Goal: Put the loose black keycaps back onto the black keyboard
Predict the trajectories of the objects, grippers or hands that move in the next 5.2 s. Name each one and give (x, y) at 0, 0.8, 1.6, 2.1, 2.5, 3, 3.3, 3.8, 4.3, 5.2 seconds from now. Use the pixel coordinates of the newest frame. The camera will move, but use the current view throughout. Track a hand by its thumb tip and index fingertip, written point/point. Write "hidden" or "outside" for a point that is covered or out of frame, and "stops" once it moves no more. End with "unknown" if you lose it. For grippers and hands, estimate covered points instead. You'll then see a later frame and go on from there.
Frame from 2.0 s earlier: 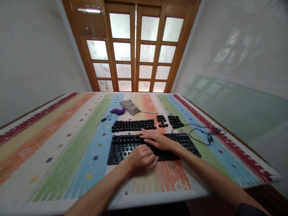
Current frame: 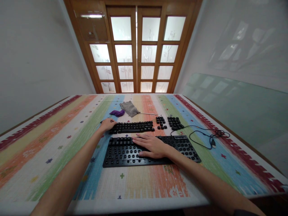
black keycap: (112, 121) (109, 125) (108, 145) (109, 144) (110, 146) (111, 147) (111, 147) (111, 148) hidden hidden
left hand: (117, 122)/(115, 121) (113, 127)/(110, 127) (111, 146)/(109, 147) (110, 146)/(110, 147) (112, 146)/(111, 149) (112, 148)/(110, 148) (112, 148)/(110, 150) (112, 148)/(111, 150) (115, 150)/(112, 152) (117, 155)/(112, 154)

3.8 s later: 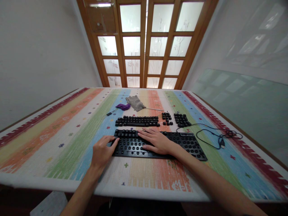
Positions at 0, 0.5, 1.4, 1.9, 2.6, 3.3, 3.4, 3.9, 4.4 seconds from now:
black keycap: hidden hidden hidden hidden (124, 116) (124, 116) (124, 115) (123, 118) (118, 137)
left hand: (118, 138)/(116, 140) (120, 140)/(118, 143) (122, 146)/(117, 145) (123, 145)/(118, 145) (115, 144)/(119, 140) (115, 144)/(119, 141) (114, 144)/(119, 141) (115, 144)/(118, 138) (118, 143)/(118, 134)
right hand: (143, 148)/(137, 134) (143, 148)/(137, 134) (143, 148)/(136, 135) (136, 134)/(135, 132) (124, 116)/(123, 116) (125, 117)/(123, 117) (125, 117)/(122, 116) (123, 122)/(120, 118) (120, 142)/(115, 138)

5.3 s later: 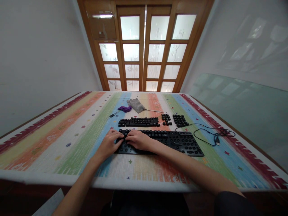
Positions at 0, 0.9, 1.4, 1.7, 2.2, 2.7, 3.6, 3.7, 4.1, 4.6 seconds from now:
left hand: (122, 139)/(124, 139) (121, 138)/(125, 138) (121, 138)/(124, 142) (124, 139)/(125, 141) (125, 139)/(124, 142) (123, 141)/(126, 138) (124, 142)/(129, 139) (125, 143)/(130, 135) (129, 146)/(130, 135) (130, 146)/(130, 135)
right hand: (127, 143)/(126, 143) (128, 139)/(126, 140) (128, 139)/(128, 142) (128, 138)/(128, 141) (128, 139)/(126, 140) (127, 139)/(127, 141) (125, 141)/(128, 143) (127, 137)/(129, 140) (134, 120)/(133, 121) (133, 118)/(132, 118)

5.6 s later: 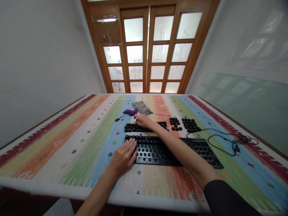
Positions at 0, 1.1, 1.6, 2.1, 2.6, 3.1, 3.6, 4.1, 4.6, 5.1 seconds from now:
black keycap: (135, 119) (137, 133) (136, 143) (141, 146) (141, 144) stops
left hand: (136, 152)/(138, 143) (132, 147)/(130, 135) (135, 147)/(135, 143) (138, 148)/(139, 148) (139, 148)/(140, 148) (138, 147)/(140, 145) (139, 147)/(142, 145) (138, 146)/(141, 145) (139, 147)/(141, 149) (139, 147)/(140, 149)
right hand: (137, 121)/(134, 119) (138, 135)/(134, 129) (139, 144)/(135, 137) (143, 152)/(142, 153) (144, 149)/(142, 145) (142, 147)/(141, 145) (143, 146)/(141, 146) (142, 146)/(140, 147) (142, 147)/(142, 150) (140, 147)/(142, 150)

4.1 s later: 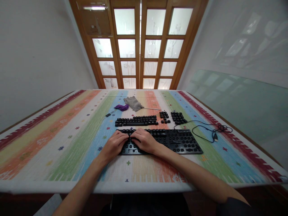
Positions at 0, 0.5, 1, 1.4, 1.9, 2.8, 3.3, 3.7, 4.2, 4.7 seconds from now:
black keycap: hidden hidden hidden hidden hidden (134, 117) (133, 116) (133, 115) (135, 131) (136, 136)
left hand: (127, 139)/(131, 138) (129, 140)/(131, 142) (129, 140)/(130, 142) (128, 140)/(130, 142) (128, 141)/(131, 141) (131, 144)/(134, 139) (131, 144)/(133, 140) (129, 143)/(133, 139) (130, 143)/(133, 139) (135, 139)/(137, 135)
right hand: (132, 139)/(130, 140) (132, 139)/(132, 143) (130, 140)/(132, 142) (130, 142)/(132, 144) (135, 122)/(136, 125) (135, 117)/(133, 117) (134, 117)/(131, 116) (134, 116)/(129, 112) (137, 134)/(130, 127) (138, 138)/(131, 131)

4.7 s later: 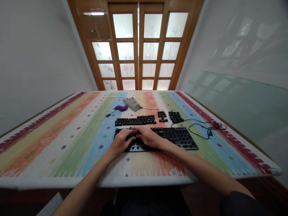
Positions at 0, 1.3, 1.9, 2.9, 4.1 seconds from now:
left hand: (134, 136)/(136, 133) (134, 137)/(136, 140) (135, 136)/(136, 139) (135, 139)/(136, 141) (135, 141)/(138, 139)
right hand: (137, 136)/(131, 129) (138, 138)/(136, 139) stops

